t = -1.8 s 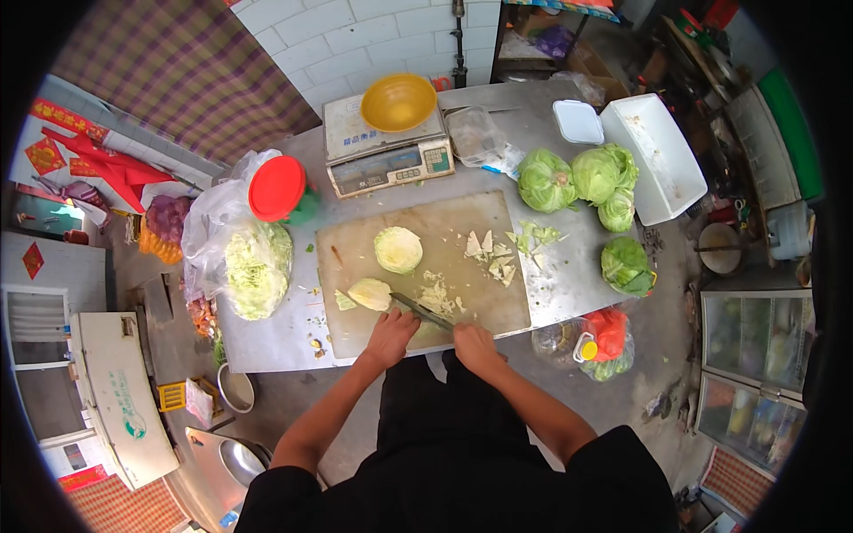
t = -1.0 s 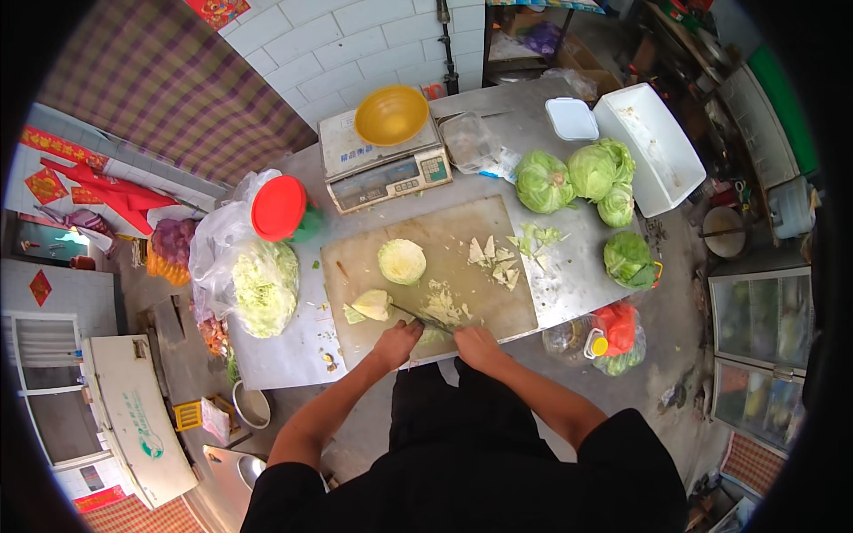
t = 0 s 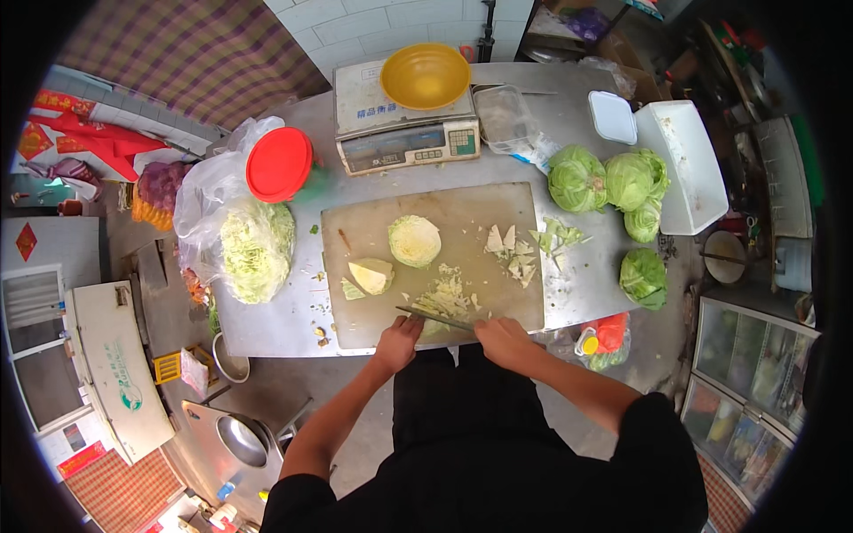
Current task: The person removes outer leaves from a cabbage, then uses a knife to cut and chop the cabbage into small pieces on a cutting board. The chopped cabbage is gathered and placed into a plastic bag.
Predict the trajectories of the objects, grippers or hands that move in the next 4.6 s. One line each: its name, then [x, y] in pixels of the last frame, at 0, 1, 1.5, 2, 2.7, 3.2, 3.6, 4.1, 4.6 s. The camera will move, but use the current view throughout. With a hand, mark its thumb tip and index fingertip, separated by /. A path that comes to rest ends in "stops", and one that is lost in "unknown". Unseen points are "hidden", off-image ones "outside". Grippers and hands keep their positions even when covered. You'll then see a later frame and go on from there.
cleaver: [435, 317] [431, 319] [418, 315] [419, 317] [436, 313] [437, 318] [447, 326] [417, 322] [408, 325]
left hand: [411, 342]/[423, 315] [413, 344]/[423, 318] [420, 344]/[427, 322] [424, 346]/[429, 325] [432, 339]/[431, 322] [433, 339]/[431, 324] [432, 343]/[432, 329] [427, 343]/[429, 329] [426, 347]/[428, 331]
right hand: [489, 340]/[487, 334] [477, 333]/[477, 331] [467, 335]/[466, 329] [467, 330]/[464, 325] [484, 326]/[483, 323] [489, 327]/[488, 325] [493, 334]/[490, 329] [470, 329]/[466, 325] [465, 332]/[463, 328]

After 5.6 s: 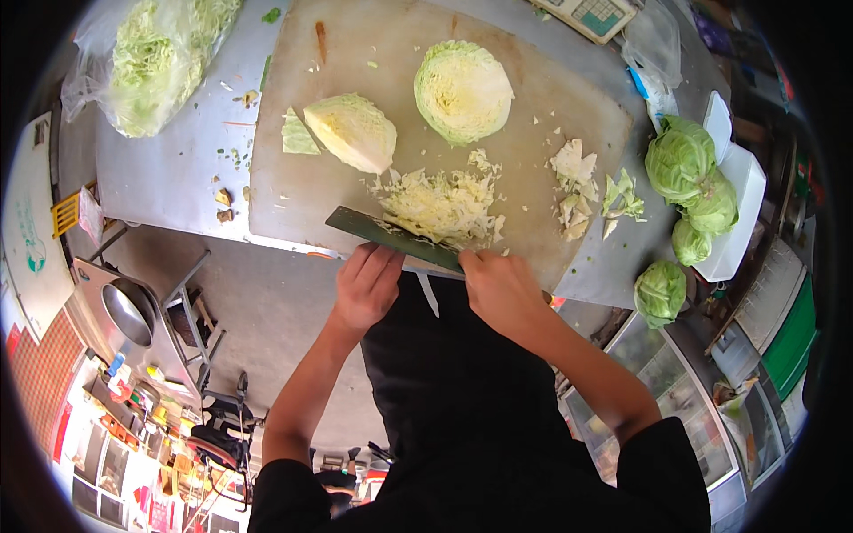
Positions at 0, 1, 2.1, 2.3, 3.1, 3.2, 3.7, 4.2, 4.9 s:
cleaver: [395, 239] [393, 243] [424, 260] [374, 238] [424, 257] [410, 250] [391, 245] [375, 240] [361, 245]
left hand: [388, 273]/[400, 253] [389, 273]/[400, 255] [401, 272]/[404, 255] [399, 272]/[402, 255] [399, 259]/[400, 253] [399, 258]/[399, 251] [398, 260]/[397, 253] [399, 269]/[399, 258] [389, 283]/[398, 278]
right hand: [477, 281]/[474, 270] [474, 278]/[475, 273] [501, 294]/[500, 287] [452, 264]/[452, 259] [500, 293]/[501, 288] [485, 286]/[485, 280] [465, 276]/[465, 271] [446, 266]/[449, 261] [445, 291]/[450, 281]

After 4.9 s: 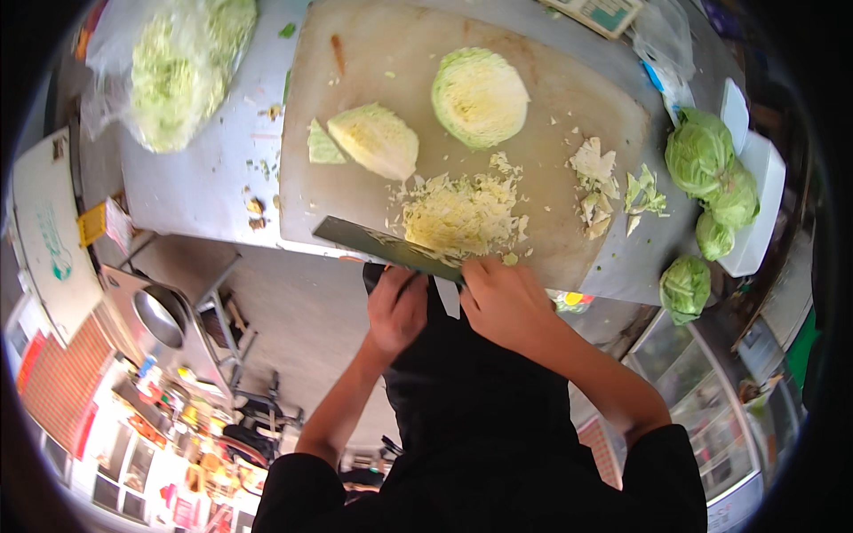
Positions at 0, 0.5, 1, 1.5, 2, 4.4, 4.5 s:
cleaver: [388, 248] [470, 278] [506, 278] [441, 252] [376, 239] [163, 73] [162, 61]
pile of shredded cabbage: [461, 213] [461, 213] [474, 218] [471, 206] [373, 149] [145, 46] [156, 35]
left hand: [417, 284]/[425, 279] [425, 295]/[477, 239] [447, 249]/[500, 205] [465, 247]/[498, 206] [367, 227]/[353, 134] [161, 35]/[153, 21] [164, 21]/[161, 11]
right hand: [470, 291]/[474, 281] [507, 328]/[516, 324] [477, 313]/[469, 320] [423, 265]/[414, 274] [355, 279]/[352, 289] [188, 137]/[200, 150] [186, 122]/[198, 132]

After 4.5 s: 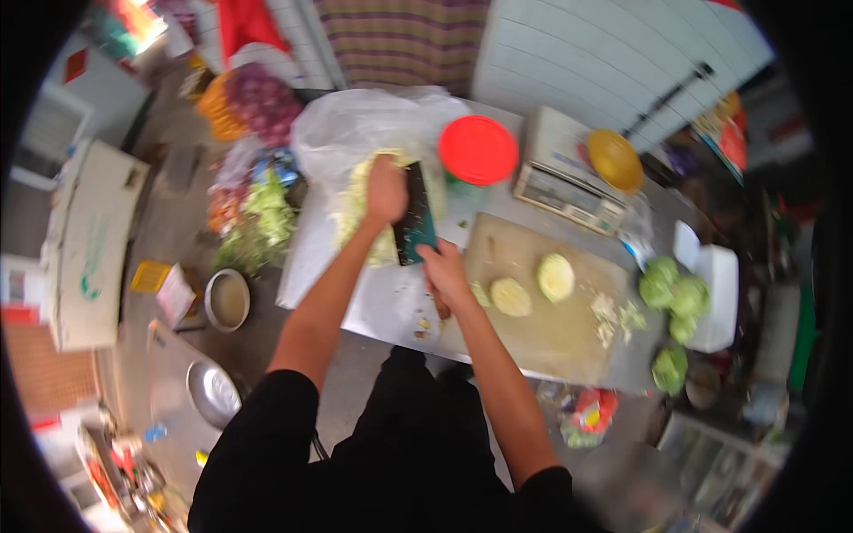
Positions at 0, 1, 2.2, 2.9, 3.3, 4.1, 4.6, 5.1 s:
cleaver: [413, 213] [539, 343] [525, 336] [521, 335] [522, 331] [516, 327] [514, 328] [508, 322]
cabbage wedge: [509, 296] [538, 328] [536, 338] [533, 345] [531, 347] [527, 346] [521, 344] [514, 343]
left hand: [398, 182]/[393, 172] [532, 333]/[524, 317] [508, 345]/[524, 332] [510, 344]/[521, 336] [509, 344]/[521, 336] [505, 343]/[516, 334] [486, 343]/[509, 336] [477, 339]/[498, 331]
right hand: [422, 257]/[424, 266] [544, 387]/[547, 384] [543, 376]/[542, 374] [540, 374]/[538, 374] [539, 372]/[537, 371] [534, 370]/[532, 367] [531, 367]/[529, 365] [530, 361]/[526, 361]

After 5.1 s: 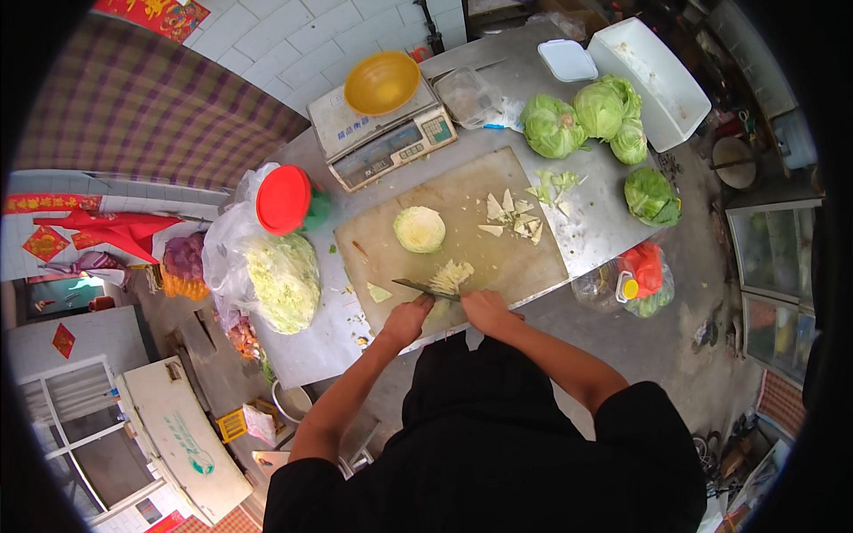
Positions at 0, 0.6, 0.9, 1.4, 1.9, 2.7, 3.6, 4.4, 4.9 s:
cleaver: [426, 289] [416, 290] [416, 293] [423, 302] [416, 300] [419, 301] [418, 309] [426, 312] [451, 293]
left hand: [413, 321]/[430, 300] [410, 326]/[428, 302] [411, 326]/[427, 305] [414, 334]/[429, 310] [418, 337]/[430, 312] [420, 336]/[428, 310] [426, 341]/[432, 317] [429, 340]/[429, 322] [433, 329]/[428, 317]
right hand: [475, 307]/[474, 308] [463, 309]/[463, 309] [462, 310]/[463, 311] [469, 318]/[468, 317] [463, 318]/[462, 315] [470, 316]/[469, 315] [467, 321]/[466, 319] [471, 320]/[470, 316] [491, 299]/[495, 297]

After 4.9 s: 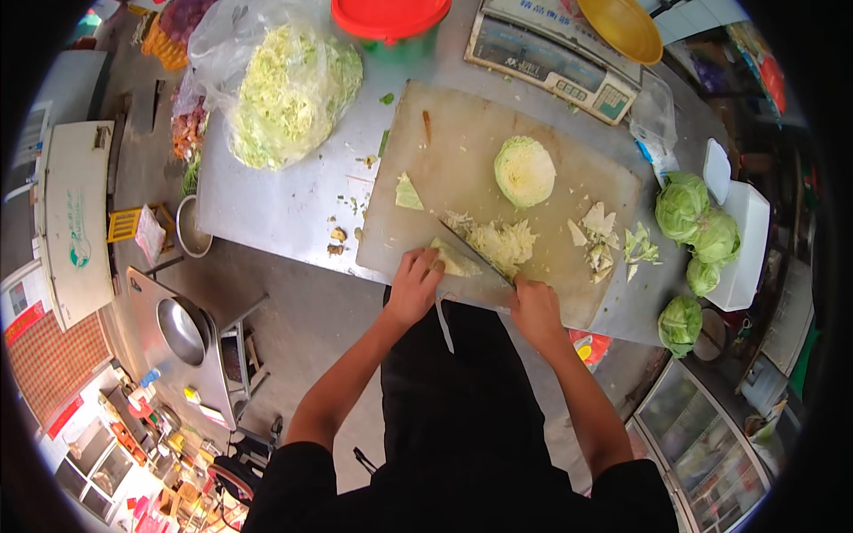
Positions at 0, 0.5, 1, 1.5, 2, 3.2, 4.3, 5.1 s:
cleaver: [477, 252] [478, 252] [473, 275] [453, 266] [443, 257] [430, 258] [460, 284] [454, 280]
small green cabbage leaf scrap: hidden [359, 165] [325, 164] stops
left hand: [431, 276]/[441, 261] [393, 207]/[414, 191] [439, 283]/[450, 269] [439, 283]/[449, 271] [439, 283]/[449, 271] [437, 289]/[445, 277] [436, 293]/[444, 278] [435, 296]/[442, 279]
right hand: [515, 293]/[520, 293] [515, 297]/[520, 298] [518, 315]/[522, 311] [508, 306]/[508, 302] [501, 299]/[500, 292] [492, 299]/[493, 294] [507, 315]/[509, 311] [504, 310]/[506, 307]

